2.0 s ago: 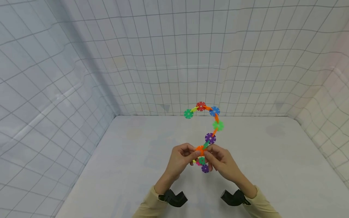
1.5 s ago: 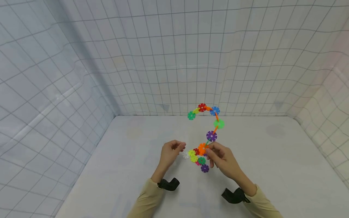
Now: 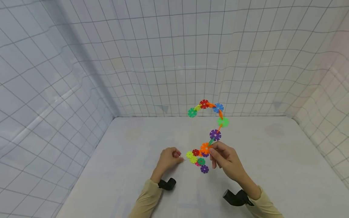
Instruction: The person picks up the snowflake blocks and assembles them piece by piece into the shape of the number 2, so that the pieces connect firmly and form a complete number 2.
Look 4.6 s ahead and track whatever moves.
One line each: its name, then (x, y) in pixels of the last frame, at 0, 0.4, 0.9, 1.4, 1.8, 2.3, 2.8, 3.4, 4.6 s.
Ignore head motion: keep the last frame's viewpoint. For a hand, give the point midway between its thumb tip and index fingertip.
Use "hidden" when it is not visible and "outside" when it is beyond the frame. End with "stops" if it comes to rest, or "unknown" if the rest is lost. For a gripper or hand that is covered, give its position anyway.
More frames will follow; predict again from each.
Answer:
white snowflake block: (182, 157) (188, 148) (197, 151) (198, 151) (200, 152) (202, 153) (203, 154) (203, 153) (205, 152)
left hand: (176, 157) (183, 151) (189, 153) (191, 153) (193, 156) (195, 157) (197, 158) (198, 158) (185, 152)

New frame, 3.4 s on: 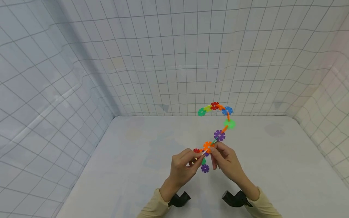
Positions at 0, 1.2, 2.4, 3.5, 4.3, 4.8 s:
curved multicolored snowflake block chain: (219, 135) (221, 134) (222, 134) (226, 131) (223, 133) (224, 136)
orange snowflake block: (208, 147) (210, 145) (211, 145) (216, 144) (212, 146) (211, 146)
white snowflake block: (204, 153) (206, 152) (207, 151) (211, 152) (208, 152) (206, 153)
yellow snowflake block: hidden (190, 154) (189, 153) (204, 159) stops
left hand: (198, 157) (185, 151) (183, 153) (197, 161) (196, 159) (194, 158)
right hand: (205, 152) (208, 152) (209, 151) (214, 150) (211, 152) (208, 154)

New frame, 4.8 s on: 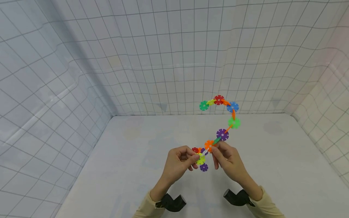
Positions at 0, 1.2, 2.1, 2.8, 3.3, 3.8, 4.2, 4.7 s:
curved multicolored snowflake block chain: (222, 134) (223, 133) (221, 132) (214, 128) (206, 123) stops
orange snowflake block: (209, 145) (211, 145) (209, 144) (203, 140) (198, 136) stops
white snowflake block: (205, 152) (206, 152) (205, 152) (199, 147) (194, 143) stops
yellow snowflake block: (200, 159) (202, 157) (201, 157) (195, 153) (190, 149) stops
left hand: (193, 157) (195, 157) (194, 157) (188, 152) (183, 149) stops
right hand: (207, 153) (209, 152) (207, 151) (205, 147) (199, 164) (198, 167) stops

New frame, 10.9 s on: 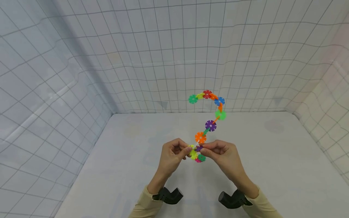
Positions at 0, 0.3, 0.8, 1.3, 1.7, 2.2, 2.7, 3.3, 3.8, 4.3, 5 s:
curved multicolored snowflake block chain: (210, 125) (210, 125) (209, 124) (206, 123) (204, 122) (205, 121) (205, 122) (204, 121) (205, 122) (206, 122) (209, 125)
orange snowflake block: (201, 138) (200, 138) (200, 136) (196, 135) (194, 133) (195, 133) (195, 134) (194, 133) (195, 134) (195, 134) (197, 137)
white snowflake block: (196, 144) (196, 144) (195, 143) (192, 142) (191, 140) (190, 140) (190, 141) (189, 140) (190, 140) (191, 141) (192, 143)
yellow snowflake block: (192, 150) (192, 150) (192, 148) (188, 147) (186, 146) (186, 146) (186, 147) (185, 146) (186, 146) (186, 147) (188, 148)
green snowflake block: (202, 158) (202, 158) (202, 158) (202, 158) (202, 158) (202, 157) (204, 159) (206, 149) stops
left hand: (185, 149) (185, 149) (184, 148) (181, 147) (179, 145) (179, 145) (179, 146) (179, 145) (179, 145) (179, 146) (180, 148)
right hand: (197, 150) (196, 150) (196, 149) (196, 149) (196, 152) (195, 158) (198, 159) (198, 147) (201, 144) stops

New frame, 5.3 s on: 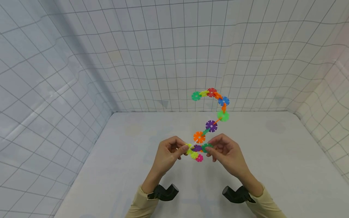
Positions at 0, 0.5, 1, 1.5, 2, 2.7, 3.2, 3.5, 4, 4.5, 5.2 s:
curved multicolored snowflake block chain: (211, 126) (211, 127) (211, 127) (213, 129) (213, 128) (212, 127) (205, 122) stops
orange snowflake block: (199, 137) (199, 138) (200, 137) (201, 139) (201, 139) (200, 137) (194, 133) stops
purple snowflake block: (197, 148) (197, 148) (197, 148) (198, 149) (198, 149) (198, 148) (192, 143) stops
green snowflake block: (207, 148) (205, 149) (205, 148) (206, 149) (205, 149) (205, 147) (199, 143) stops
pink snowflake block: (200, 158) (200, 158) (200, 158) (200, 158) (200, 158) (200, 158) (200, 158) (200, 158) (199, 157) (204, 161) (207, 150)
right hand: (203, 147) (202, 149) (202, 149) (203, 149) (202, 149) (202, 146) (202, 142) (196, 153) (193, 159) (198, 161) (200, 149)

